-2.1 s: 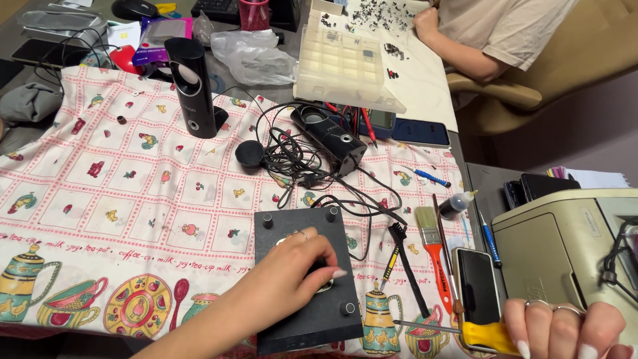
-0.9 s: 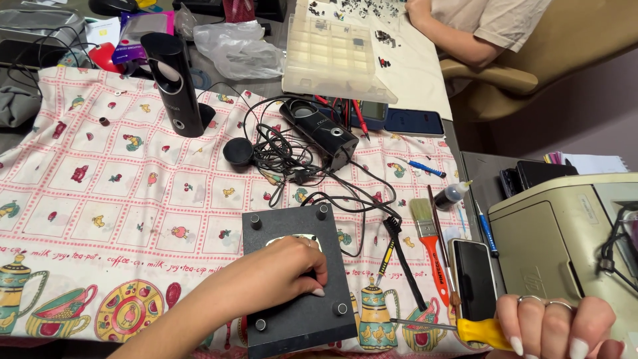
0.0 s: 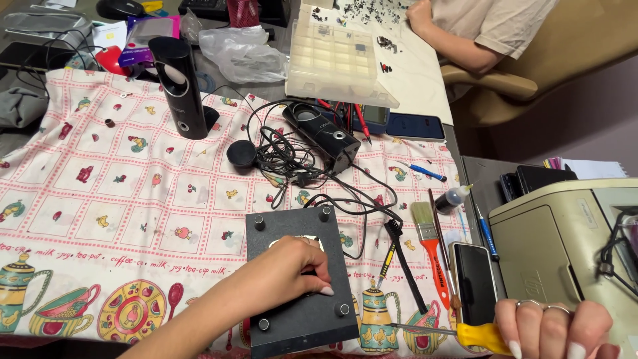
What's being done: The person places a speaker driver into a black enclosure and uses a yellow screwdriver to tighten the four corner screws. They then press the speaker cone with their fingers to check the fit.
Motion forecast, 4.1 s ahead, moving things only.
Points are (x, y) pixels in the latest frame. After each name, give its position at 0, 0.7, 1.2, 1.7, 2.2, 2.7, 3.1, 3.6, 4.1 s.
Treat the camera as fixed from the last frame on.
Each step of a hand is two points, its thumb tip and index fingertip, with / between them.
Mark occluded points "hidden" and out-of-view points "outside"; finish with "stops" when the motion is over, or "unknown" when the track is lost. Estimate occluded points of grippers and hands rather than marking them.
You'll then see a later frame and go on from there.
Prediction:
yellow-handled screwdriver: (475, 336) (462, 317) (418, 271) (392, 249) (396, 247) (402, 250) stops
left hand: (332, 291)/(321, 288) (326, 295)/(332, 273) (257, 259)/(275, 223) (266, 242)/(277, 231) (267, 249)/(279, 236) (263, 247)/(278, 239) stops
right hand: (612, 343)/(573, 355) (583, 318)/(552, 332) (517, 283)/(494, 280) (476, 242)/(461, 247) (478, 234)/(465, 240) (483, 234)/(471, 239) stops

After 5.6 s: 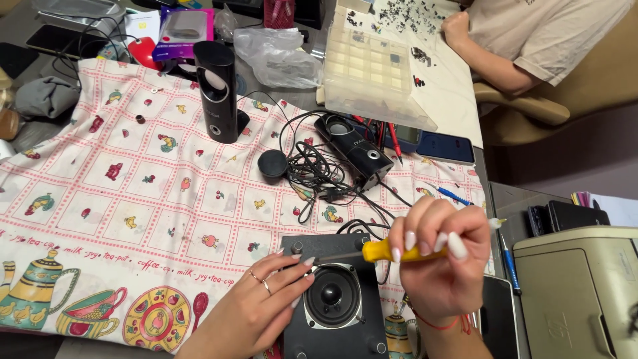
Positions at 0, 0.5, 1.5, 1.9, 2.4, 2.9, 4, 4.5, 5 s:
yellow-handled screwdriver: (379, 251) (353, 261) (345, 258) (341, 266) (346, 260) (341, 254) (342, 246) (334, 253) (332, 240)
left hand: (293, 302)/(312, 281) (292, 301)/(309, 280) (291, 301)/(312, 280) (294, 301)/(314, 280) (293, 299)/(313, 279) (292, 299)/(310, 282) (354, 258)/(330, 230) (338, 265)/(322, 221) (348, 252)/(333, 241)
right hand: (450, 245)/(444, 250) (412, 253)/(408, 256) (324, 272)/(354, 252) (351, 272)/(334, 254) (351, 270)/(362, 253) (350, 264)/(360, 254) (325, 256)/(359, 240) (345, 258)/(350, 248) (330, 254)/(349, 236)

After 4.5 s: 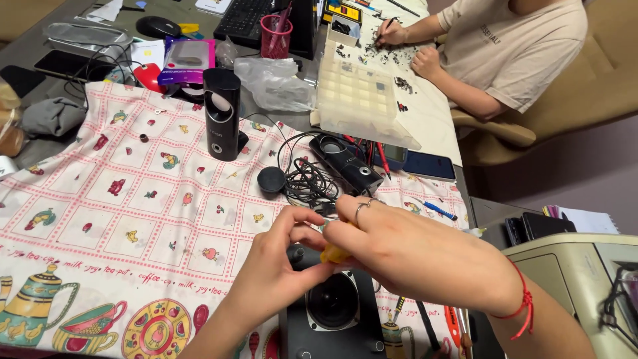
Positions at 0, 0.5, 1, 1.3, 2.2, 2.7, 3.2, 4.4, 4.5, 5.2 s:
yellow-handled screwdriver: (334, 254) (331, 243) (338, 250) (336, 254) (342, 255) (345, 255) (338, 258) (334, 248) (337, 256) (357, 255)
left hand: (337, 267)/(323, 227) (345, 256)/(332, 246) (350, 262)/(340, 245) (339, 259)/(330, 253) (336, 272)/(340, 260) (340, 271)/(341, 255) (335, 276)/(339, 261) (336, 267)/(329, 265) (331, 269)/(328, 269) (318, 288)/(300, 293)
right hand: (345, 258)/(349, 248) (331, 255)/(348, 237) (348, 256)/(362, 248) (361, 254)/(348, 252) (351, 269)/(347, 268) (337, 270)/(357, 251) (334, 274)/(365, 260) (328, 258)/(345, 254) (318, 268)/(335, 259) (305, 271)/(337, 279)

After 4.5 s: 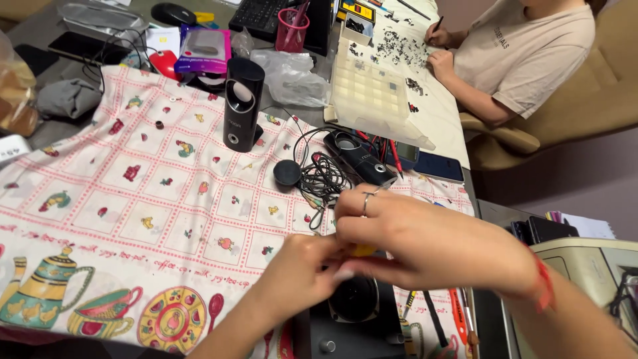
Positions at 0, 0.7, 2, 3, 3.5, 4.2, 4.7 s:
yellow-handled screwdriver: (362, 250) (385, 251) hidden (377, 260) (398, 262) (429, 266) (436, 303)
left hand: (351, 263)/(348, 263) (336, 281)/(318, 285) (344, 279)/(334, 280) (340, 290)/(330, 294) (346, 275)/(346, 275) (322, 270)/(333, 248) (354, 352)/(360, 314)
right hand: (350, 261)/(366, 253) (351, 264)/(372, 273) (356, 238)/(380, 266) (346, 273)/(373, 265) (363, 207)/(362, 254) (509, 231)/(483, 268) (504, 274)/(490, 315)

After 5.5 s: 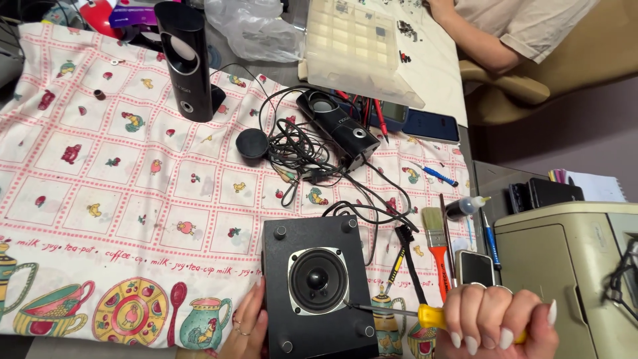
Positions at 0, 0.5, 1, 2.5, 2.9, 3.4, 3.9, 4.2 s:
yellow-handled screwdriver: (432, 316) (436, 322) (433, 319) (409, 314) (418, 323) (420, 322) (412, 313) (408, 302)
left hand: (276, 343)/(272, 307) (285, 336)/(271, 297) (284, 335)/(270, 294) (291, 345)/(270, 292) (289, 339)/(270, 292) (289, 340)/(271, 292) (292, 342)/(271, 292) outside/(262, 287)
right hand: (548, 305)/(505, 342) (558, 316)/(512, 353) (562, 319)/(509, 354) (530, 327)/(485, 351) (537, 330)/(495, 352) (547, 334)/(498, 354) (537, 323)/(485, 353) (519, 290)/(480, 331)

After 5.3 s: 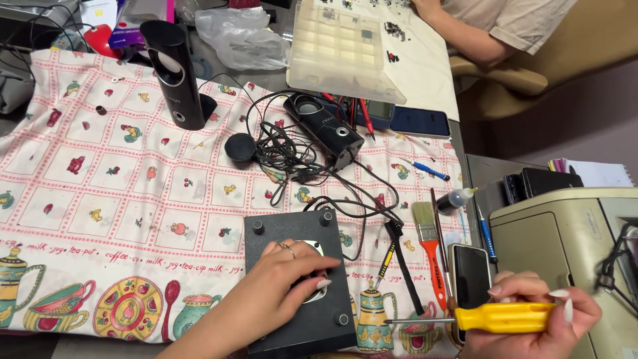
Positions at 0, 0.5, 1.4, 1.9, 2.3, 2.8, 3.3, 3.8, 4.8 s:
yellow-handled screwdriver: (477, 318) (486, 323) (482, 323) (483, 326) (484, 326) (486, 326) (486, 326) (485, 326) (418, 290)
left hand: (322, 282)/(335, 274) (318, 284)/(331, 285) (308, 297)/(335, 291) (314, 303)/(306, 309) (311, 307)/(311, 314) (328, 309)/(317, 318) (321, 305)/(314, 309) (314, 313)/(324, 296) (273, 343)/(268, 292)
right hand: (562, 305)/(563, 295) (553, 288)/(540, 288) (541, 282)/(528, 283) (543, 286)/(529, 286) (543, 286)/(529, 286) (542, 282)/(527, 287) (541, 283)/(527, 288) (539, 282)/(526, 288) (486, 273)/(497, 272)

